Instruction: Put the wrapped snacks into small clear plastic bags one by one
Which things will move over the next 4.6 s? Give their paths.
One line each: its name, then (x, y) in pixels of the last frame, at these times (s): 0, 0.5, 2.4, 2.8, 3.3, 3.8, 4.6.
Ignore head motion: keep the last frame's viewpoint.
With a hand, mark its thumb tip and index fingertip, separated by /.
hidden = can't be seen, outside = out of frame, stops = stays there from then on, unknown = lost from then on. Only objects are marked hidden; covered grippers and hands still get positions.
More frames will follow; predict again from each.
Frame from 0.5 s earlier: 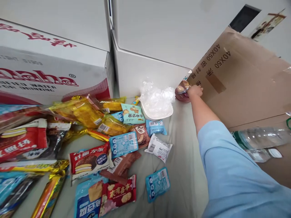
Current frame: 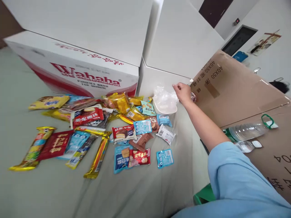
clear plastic wrap sheet: hidden (160, 95) outside outside outside outside outside
right hand: (174, 85)/(174, 90) (161, 90)/(161, 95) unknown

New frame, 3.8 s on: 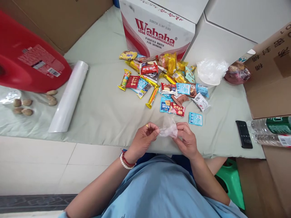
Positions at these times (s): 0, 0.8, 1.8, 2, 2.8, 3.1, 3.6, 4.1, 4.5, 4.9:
clear plastic wrap sheet: (168, 128) (180, 143) (199, 155) (191, 138) (171, 136) (172, 135) (180, 133) (177, 122) (162, 125) (168, 125)
left hand: (161, 130)/(158, 133) (164, 136)/(155, 123) (149, 123)/(144, 137) (148, 119)/(148, 127) (143, 124)/(149, 126) (159, 130)/(154, 129) (160, 119)/(156, 126) (144, 112)/(138, 117) (118, 125)/(118, 121) (143, 119)/(144, 122)
right hand: (172, 135)/(170, 136) (176, 142)/(175, 142) (198, 140)/(196, 142) (197, 130)/(195, 131) (169, 133)/(163, 133) (165, 136)/(162, 129) (176, 135)/(170, 136) (181, 137)/(174, 138) (184, 136)/(177, 137) (185, 137)/(178, 137)

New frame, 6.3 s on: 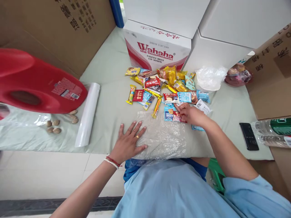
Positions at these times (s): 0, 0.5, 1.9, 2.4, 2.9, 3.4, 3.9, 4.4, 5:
red and white pie packet: (152, 82) (152, 82) (152, 82) (148, 85) (170, 117) (175, 120) stops
clear red-edged snack packet: hidden hidden hidden hidden (148, 76) (148, 76) (148, 78) (161, 134) (156, 135)

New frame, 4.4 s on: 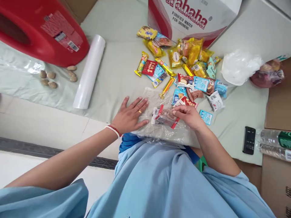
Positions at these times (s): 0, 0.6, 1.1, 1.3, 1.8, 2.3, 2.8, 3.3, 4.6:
clear plastic wrap sheet: (164, 118) (164, 118) (164, 118) (164, 118) (164, 118) (164, 120) (167, 117) (166, 112) (166, 116)
red and white pie packet: (186, 104) (186, 104) (186, 104) (186, 104) (192, 96) stops
clear red-edged snack packet: (167, 117) (160, 117) (164, 116) (164, 117) (166, 117) (166, 117) (166, 117) (171, 115) (164, 116)
left hand: (149, 121)/(151, 103) (149, 120)/(151, 104) (149, 120)/(151, 103) (148, 120)/(151, 103) (131, 125)/(147, 122) (139, 125)/(140, 124) (136, 105)/(137, 101) (166, 117)/(169, 115) (155, 108)/(157, 100)
right hand: (172, 111)/(172, 111) (163, 124)/(157, 112) (166, 124)/(162, 109) (165, 126)/(162, 111) (188, 105)/(188, 95) (181, 142)/(177, 139) (196, 113)/(194, 107) (175, 98)/(174, 92) (166, 125)/(158, 122)

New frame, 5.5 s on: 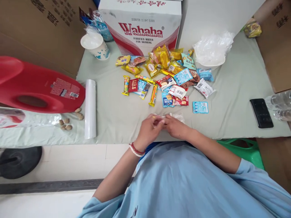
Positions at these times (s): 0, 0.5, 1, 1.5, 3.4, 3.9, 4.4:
clear plastic wrap sheet: (166, 120) (167, 121) (158, 119) (160, 120) hidden hidden hidden
white paper bowl with teal print: (95, 45) (95, 45) (95, 45) (95, 45) (95, 45) (95, 45) (104, 52)
small crumpled plastic wad: (93, 38) (93, 38) (93, 38) (93, 38) (93, 38) (93, 38) (102, 43)
left hand: (159, 121)/(160, 122) (165, 128)/(167, 121) (156, 129)/(158, 119) (162, 128)/(165, 124) unknown
right hand: (162, 129)/(158, 131) (179, 118)/(179, 117) (160, 114)/(160, 116) (165, 116)/(164, 121) (226, 41)/(227, 49) (197, 93)/(195, 94) unknown

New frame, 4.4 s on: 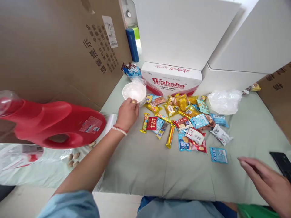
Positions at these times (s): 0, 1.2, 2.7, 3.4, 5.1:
white paper bowl with teal print: (135, 93) (162, 141) hidden hidden hidden
small crumpled plastic wad: (137, 89) (230, 97) (233, 96) stops
clear plastic bowl: (134, 74) (134, 74) (134, 74) hidden (280, 137)
bunch of blue and brown snack packets: (131, 70) (131, 70) (131, 70) hidden (160, 111)
left hand: (137, 104)/(137, 107) (156, 152)/(160, 152) (158, 154)/(155, 149) unknown

